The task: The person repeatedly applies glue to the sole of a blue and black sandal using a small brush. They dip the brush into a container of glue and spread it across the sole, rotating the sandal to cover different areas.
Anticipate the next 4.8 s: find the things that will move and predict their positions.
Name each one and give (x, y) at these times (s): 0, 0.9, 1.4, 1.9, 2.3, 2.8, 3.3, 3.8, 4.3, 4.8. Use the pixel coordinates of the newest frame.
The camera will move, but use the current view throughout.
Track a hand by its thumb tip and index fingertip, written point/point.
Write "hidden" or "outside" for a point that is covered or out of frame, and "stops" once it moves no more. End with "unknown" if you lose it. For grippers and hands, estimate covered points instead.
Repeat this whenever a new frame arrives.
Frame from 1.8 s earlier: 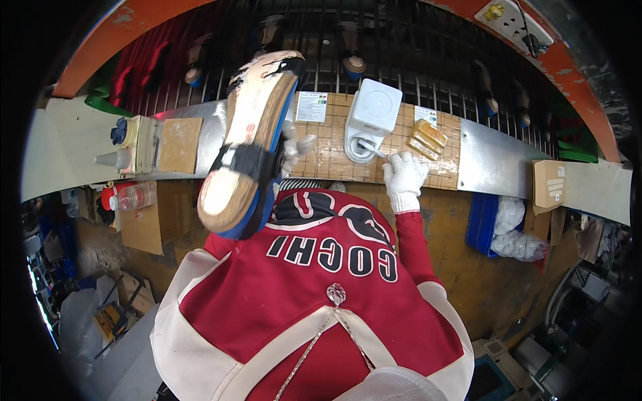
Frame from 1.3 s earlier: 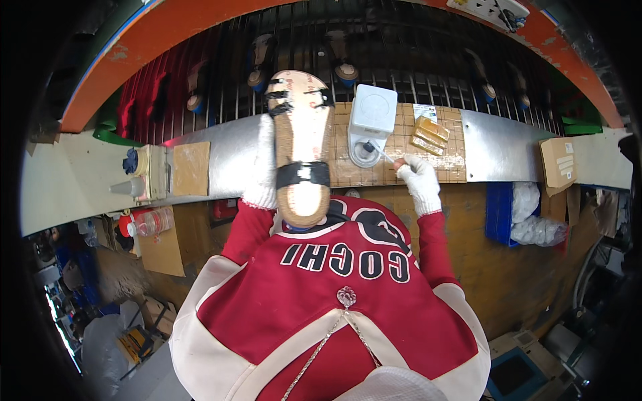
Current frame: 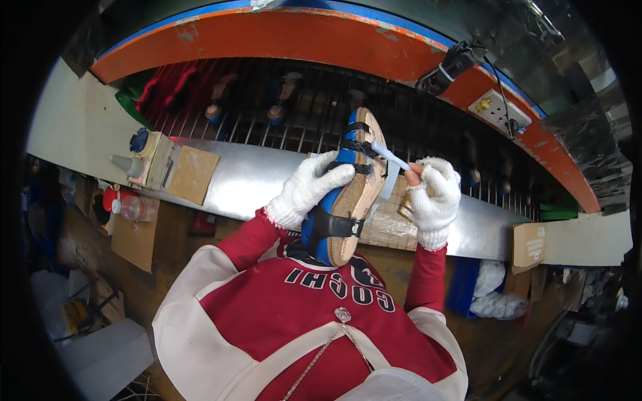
blue and black sandal on a shoe last: (346, 188) (344, 193) (345, 199) (341, 198) (335, 195) (333, 186) (334, 177) (337, 175) (339, 180) (341, 182)
small white glue brush: (393, 158) (392, 170) (391, 184) (373, 194) (378, 180) (369, 192) (366, 198) (371, 206) (374, 200) (376, 198)
left hand: (351, 169)/(356, 160) (344, 162)/(355, 161) (330, 165)/(345, 160) (329, 168)/(334, 161) (331, 170)/(330, 159) (332, 159)/(333, 150) (338, 152)/(332, 137) (343, 147)/(340, 137) (350, 158)/(340, 140) (351, 159)/(341, 143)
right hand: (405, 175)/(412, 168) (405, 186)/(414, 180) (404, 195)/(411, 189) (383, 214)/(391, 208) (388, 198)/(397, 191) (382, 208)/(391, 199) (385, 210)/(393, 203) (391, 215)/(397, 205) stops

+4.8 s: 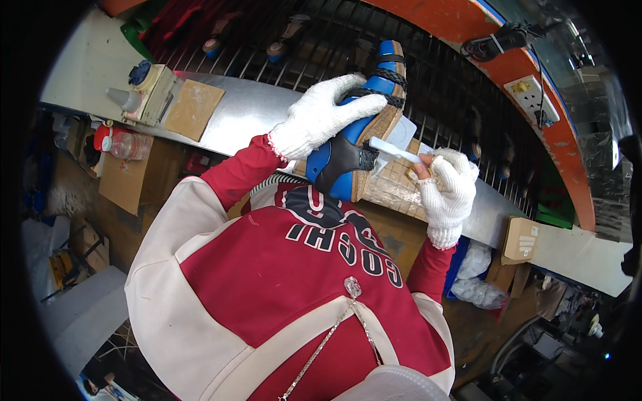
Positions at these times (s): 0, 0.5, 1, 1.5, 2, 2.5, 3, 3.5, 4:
blue and black sandal on a shoe last: (363, 126) (350, 126) (371, 133) (348, 129) (340, 129) (345, 131) (359, 154) (408, 157) (356, 114)
small white glue brush: (397, 151) (387, 173) (402, 145) (389, 185) (379, 173) (386, 174) (390, 158) (393, 168) (383, 162)
left hand: (381, 103)/(368, 88) (375, 94)/(370, 89) (352, 92)/(362, 95) (335, 91)/(331, 89) (346, 101)/(339, 92) (343, 92)/(347, 97) (377, 150)/(388, 137) (386, 141)/(402, 155) (338, 85)/(331, 85)
right hand: (414, 170)/(422, 162) (409, 179)/(416, 170) (406, 170)/(412, 164) (398, 201)/(399, 196) (396, 192)/(404, 185) (395, 189)/(402, 178) (397, 171)/(404, 159) (407, 176)/(412, 164) (393, 178)/(394, 174)

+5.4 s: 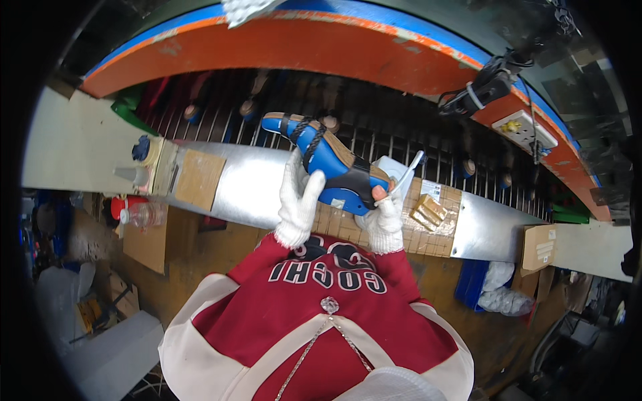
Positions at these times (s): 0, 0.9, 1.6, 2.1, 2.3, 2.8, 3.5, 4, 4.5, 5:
blue and black sandal on a shoe last: (331, 162) (430, 125) (393, 125) stops
blue and black sandal on a shoe last: (467, 162) (467, 162) (463, 162) (460, 162) (458, 173) (354, 215) (202, 188) (277, 211) (363, 241) (360, 262)
small white glue brush: (406, 175) hidden hidden hidden (496, 187) (443, 235) (382, 214) (382, 224) (404, 215) (413, 196)
left hand: (317, 173)/(296, 152) (271, 148)/(265, 135) (285, 142)/(280, 134) (298, 148)/(293, 137) (323, 162)/(323, 149) (344, 210)/(357, 206) (227, 204)/(195, 174) (290, 204)/(264, 175) (356, 200)/(352, 183) (357, 211)/(364, 200)
right hand: (372, 188)/(385, 179) (404, 144)/(424, 140) (459, 178)/(464, 176) (471, 165)/(473, 164) (475, 192)/(476, 191) (438, 237)/(423, 230) (388, 227)/(393, 224) (390, 232)/(388, 234) (411, 235)/(420, 227) (422, 217)/(434, 210)

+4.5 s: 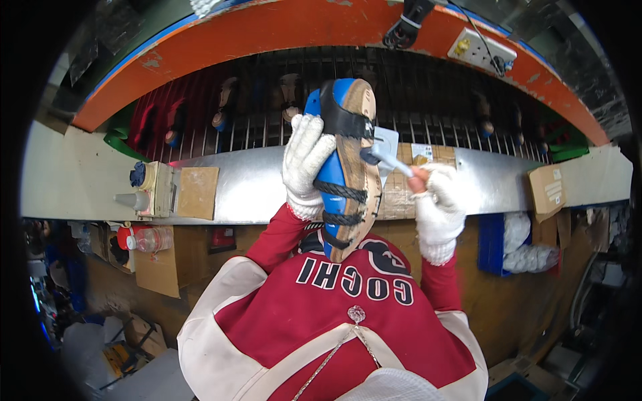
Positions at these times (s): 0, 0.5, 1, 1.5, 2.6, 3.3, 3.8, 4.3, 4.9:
blue and black sandal on a shoe last: (346, 168) (349, 172) (351, 165) (355, 162) (339, 158) (326, 163) (317, 154) (309, 154) (316, 150)
small white glue brush: (393, 162) (396, 140) (395, 147) (398, 144) (386, 149) (380, 180) (370, 191) (367, 176) (369, 182)
left hand: (342, 160)/(332, 138) (346, 170)/(346, 149) (343, 159)/(348, 138) (344, 155)/(351, 136) (331, 153)/(335, 135) (324, 152)/(314, 133) (321, 147)/(300, 125) (312, 145)/(292, 123) (313, 143)/(296, 118)
right hand: (406, 181)/(412, 170) (411, 159)/(419, 147) (419, 159)/(423, 147) (424, 158)/(428, 144) (414, 162)/(420, 151) (396, 184)/(396, 176) (381, 212)/(378, 208) (379, 191)/(384, 183) (380, 201)/(382, 195)

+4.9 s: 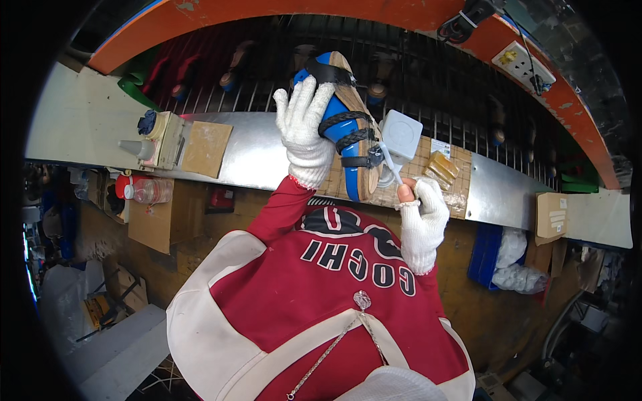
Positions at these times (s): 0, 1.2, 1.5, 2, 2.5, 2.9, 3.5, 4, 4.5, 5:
blue and black sandal on a shoe last: (346, 122) (366, 122) (373, 129) (373, 140) (373, 160) (315, 152) (304, 147) (361, 151) (358, 157) (353, 155)
small white glue brush: (391, 165) (406, 158) (406, 147) (397, 121) (409, 143) (402, 186) (392, 180) (414, 151) (397, 117) (397, 131)
left hand: (341, 116)/(331, 86) (349, 116)/(347, 85) (362, 144)/(353, 106) (368, 192)/(371, 155) (366, 204)/(376, 168) (273, 129)/(324, 120) (290, 136)/(314, 133) (341, 137)/(356, 124) (352, 159)/(352, 132) (341, 144)/(354, 125)
right hand: (400, 187)/(402, 181) (410, 174)/(415, 169) (407, 162)/(413, 154) (404, 136)/(407, 125) (417, 153)/(420, 143) (413, 199)/(416, 199) (401, 191)/(404, 191) (425, 175)/(432, 165) (410, 143)/(418, 131) (409, 148)/(414, 135)

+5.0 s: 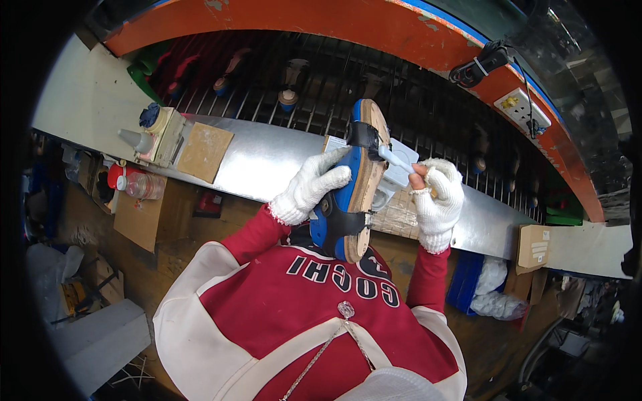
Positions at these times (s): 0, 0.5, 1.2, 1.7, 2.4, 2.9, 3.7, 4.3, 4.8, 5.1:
blue and black sandal on a shoe last: (354, 180) (359, 173) (370, 158) (365, 159) (364, 158) (350, 177) (334, 183) (338, 161) (358, 125) (398, 124)
small white glue brush: (397, 161) (391, 181) (399, 209) (409, 207) (405, 193) (385, 174) (374, 165) (404, 122) (429, 160) (447, 162)
left hand: (347, 170)/(357, 151) (349, 152)/(361, 145) (367, 133)/(374, 131) (364, 135)/(362, 128) (363, 122)/(371, 133) (370, 169)/(387, 163) (330, 158)/(364, 175) (311, 135)/(342, 146) (335, 103)/(352, 105) (359, 106)/(360, 108)
right hand: (407, 179)/(413, 167) (400, 196)/(408, 187) (412, 212)/(422, 204) (420, 219)/(423, 212) (413, 203)/(419, 191) (395, 180)/(400, 168) (395, 181)/(396, 173) (413, 148)/(418, 144) (393, 168)/(401, 163) (424, 156)/(428, 154)

